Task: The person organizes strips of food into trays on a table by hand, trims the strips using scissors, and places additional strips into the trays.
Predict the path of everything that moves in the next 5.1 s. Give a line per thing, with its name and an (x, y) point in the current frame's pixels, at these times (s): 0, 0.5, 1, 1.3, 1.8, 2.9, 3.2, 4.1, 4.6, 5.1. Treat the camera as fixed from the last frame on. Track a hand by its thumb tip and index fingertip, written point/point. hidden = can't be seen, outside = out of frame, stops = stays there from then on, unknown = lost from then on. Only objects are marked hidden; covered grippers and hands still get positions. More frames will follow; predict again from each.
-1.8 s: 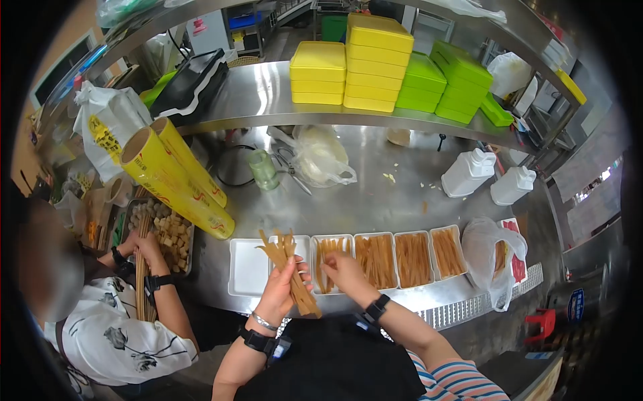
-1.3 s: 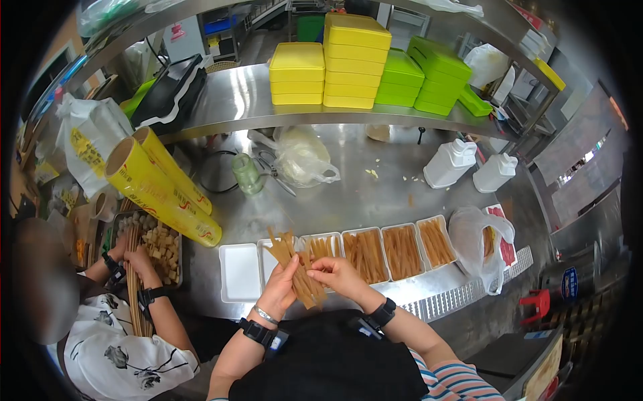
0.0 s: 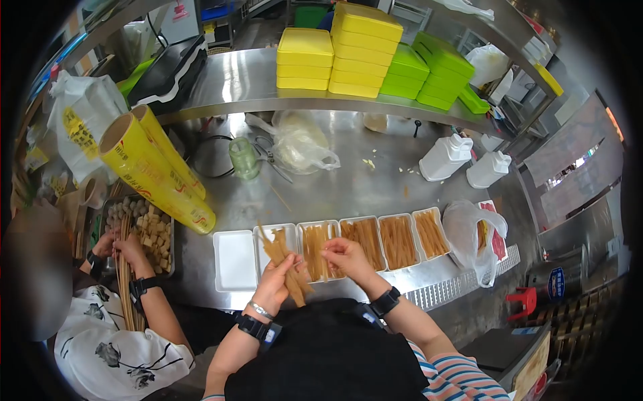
bunch of tan food strips: (285, 264) (268, 265) (232, 275) (254, 263) (279, 256) (278, 263) (280, 263) (281, 270) (282, 266) (293, 272)
left hand: (291, 254)/(292, 251) (273, 251)/(276, 253) (237, 263)/(241, 263) (259, 252)/(270, 248) (287, 250)/(296, 245) (283, 253)/(292, 247) (281, 255)/(290, 250) (290, 262)/(291, 259) (292, 260)/(292, 255) (301, 264)/(302, 261)
right hand: (322, 251)/(322, 248) (319, 249)/(322, 246) (292, 289)/(292, 287) (271, 265)/(269, 263) (289, 258)/(286, 256) (287, 262)/(290, 260) (286, 261)/(287, 261) (328, 247)/(328, 245) (330, 252)/(336, 244) (326, 242)/(325, 243)

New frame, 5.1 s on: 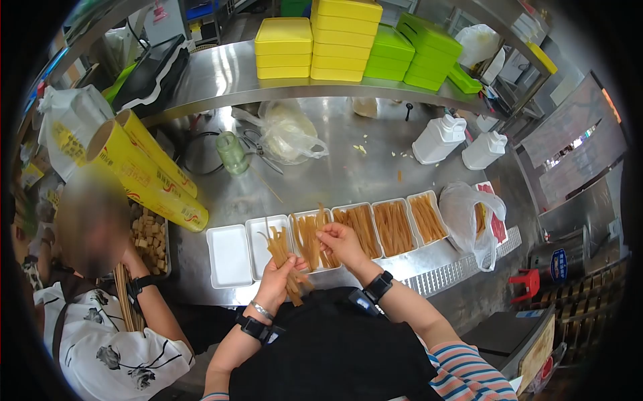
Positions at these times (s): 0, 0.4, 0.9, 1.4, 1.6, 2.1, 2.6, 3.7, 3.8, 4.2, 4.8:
bunch of tan food strips: (285, 264) (282, 260) (291, 257) (284, 260) (282, 257) (273, 262) (267, 268) (265, 276) (265, 276) (263, 276) (257, 268)
left hand: (293, 255)/(294, 253) (290, 255)/(292, 252) (302, 253)/(308, 250) (294, 254)/(299, 254) (292, 249)/(295, 250) (279, 252)/(282, 257) (270, 256)/(278, 255) (271, 269)/(276, 269) (271, 268)/(276, 268) (269, 268)/(275, 268) (263, 256)/(269, 255)
right hand: (317, 232)/(316, 233) (316, 241)/(320, 237) (306, 267)/(305, 266) (304, 266)/(307, 266) (315, 265)/(315, 262) (334, 244)/(337, 245) (315, 245)/(318, 243) (335, 250)/(326, 242) stops

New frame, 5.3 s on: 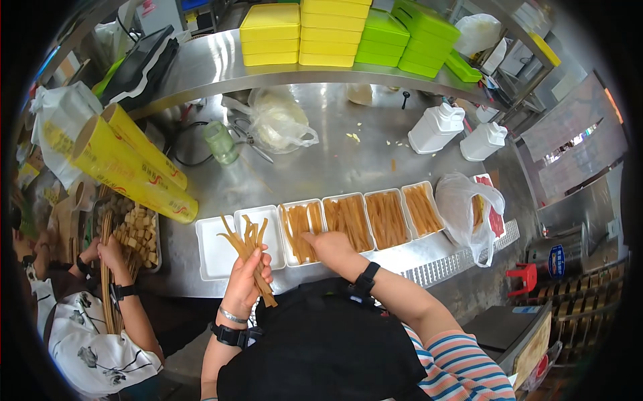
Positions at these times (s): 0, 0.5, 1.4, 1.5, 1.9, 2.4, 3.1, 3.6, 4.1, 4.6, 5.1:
bunch of tan food strips: hidden hidden (249, 259) (249, 253) (280, 250) (264, 260) (267, 248) (279, 251) (261, 248) (279, 249) (266, 255)
right hand: (317, 242)/(305, 232) (318, 242)/(308, 232) (312, 237)/(298, 223) (308, 237)/(297, 226) (288, 246)/(286, 245) (294, 246)/(294, 243) (283, 243)/(283, 240) (288, 245)/(291, 245) (294, 237)/(298, 235) (277, 238)/(282, 229) (303, 213)/(305, 215)

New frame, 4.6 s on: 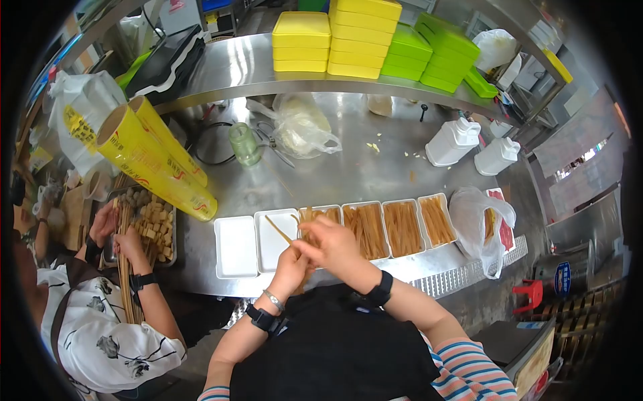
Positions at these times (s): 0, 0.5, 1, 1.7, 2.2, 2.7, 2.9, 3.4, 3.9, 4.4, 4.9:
bunch of tan food strips: (300, 251) (286, 256) (298, 250) (302, 253) (283, 254) (294, 252) (287, 253) (296, 253) (285, 253) (293, 258) (281, 253)
left hand: (310, 247)/(315, 243) (294, 246)/(297, 242) (299, 237)/(306, 232) (302, 239)/(313, 232) (285, 241)/(293, 239) (295, 240)/(305, 236) (289, 240)/(299, 240) (299, 242)/(308, 240) (289, 244)/(297, 242) (297, 243)/(308, 246) (285, 242)/(296, 244)
right hand: (301, 240)/(306, 232) (324, 218)/(326, 220) (310, 243)/(308, 243) (307, 247)/(305, 247) (314, 227)/(313, 226) (300, 254)/(303, 252) (316, 240)/(318, 235) (314, 240)/(315, 238) (308, 231)/(310, 230) (324, 219)/(321, 226) (329, 218)/(331, 216)

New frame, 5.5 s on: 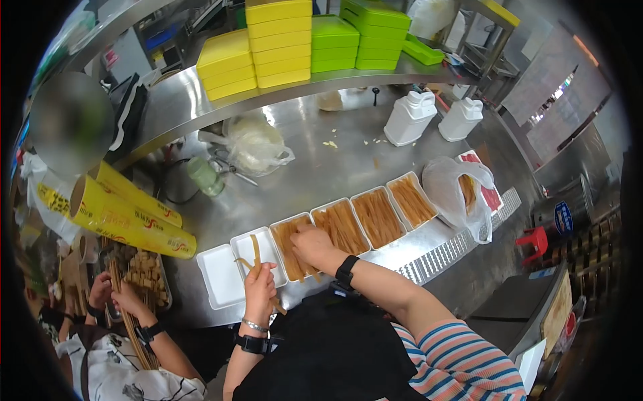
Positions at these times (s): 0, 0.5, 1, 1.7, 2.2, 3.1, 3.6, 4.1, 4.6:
bunch of tan food strips: (260, 273) (255, 283) (283, 288) (298, 326) (276, 347) (229, 331) (250, 316) (256, 302) (264, 282)
metal scissors: (234, 170) (234, 170) (234, 170) (234, 170) (234, 170) (230, 164) (261, 177) (285, 222) (315, 273)
left hand: (267, 262)/(274, 265) (251, 266)/(264, 269) (288, 276)/(295, 279) (312, 325)/(300, 316) (288, 346)/(290, 348) (239, 336)/(243, 338) (259, 318)/(264, 322) (311, 266)/(315, 258) (282, 268)/(292, 271)
right hand: (295, 244)/(297, 240) (337, 258)/(339, 255) (397, 262)/(397, 261) (377, 221)/(375, 225) (263, 200)/(262, 200) (247, 179)/(249, 179) (295, 176)/(296, 180) (308, 225)/(315, 236) (327, 262)/(315, 269)

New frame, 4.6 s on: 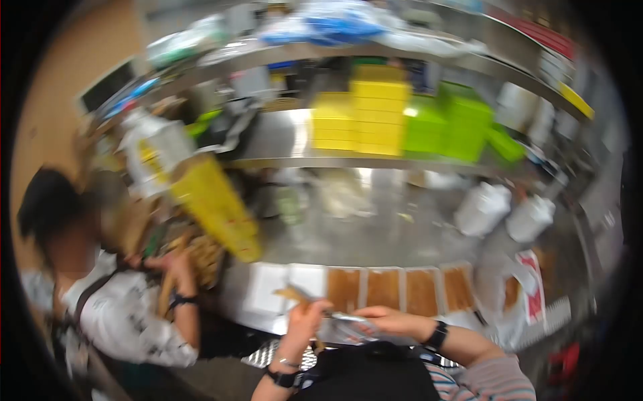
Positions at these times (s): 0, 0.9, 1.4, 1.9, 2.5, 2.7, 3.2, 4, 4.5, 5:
bunch of tan food strips: (301, 306) (325, 331) (331, 336) (333, 333) (322, 332) (321, 329) (317, 330) (309, 337) (296, 328) (308, 249)
metal scissors: (344, 317) (398, 313) (394, 313) (381, 316) (376, 316) (371, 317) (370, 320) (387, 324) (398, 331) (398, 336)
left hand: (321, 301)/(327, 307) (329, 322)/(336, 327) (341, 322)/(343, 327) (346, 323)/(337, 327) (334, 324)/(328, 323) (331, 322)/(328, 320) (326, 318)/(327, 321) (320, 329)/(320, 331) (308, 321)/(307, 323) (320, 246)/(319, 251)
right hand: (357, 313)/(346, 315) (393, 319)/(395, 320) (389, 320)/(391, 321) (379, 321)/(386, 323) (375, 321)/(378, 324) (368, 322)/(373, 325) (367, 325)/(369, 325) (383, 331)/(380, 327) (396, 339)/(391, 331) (396, 348)/(396, 339)

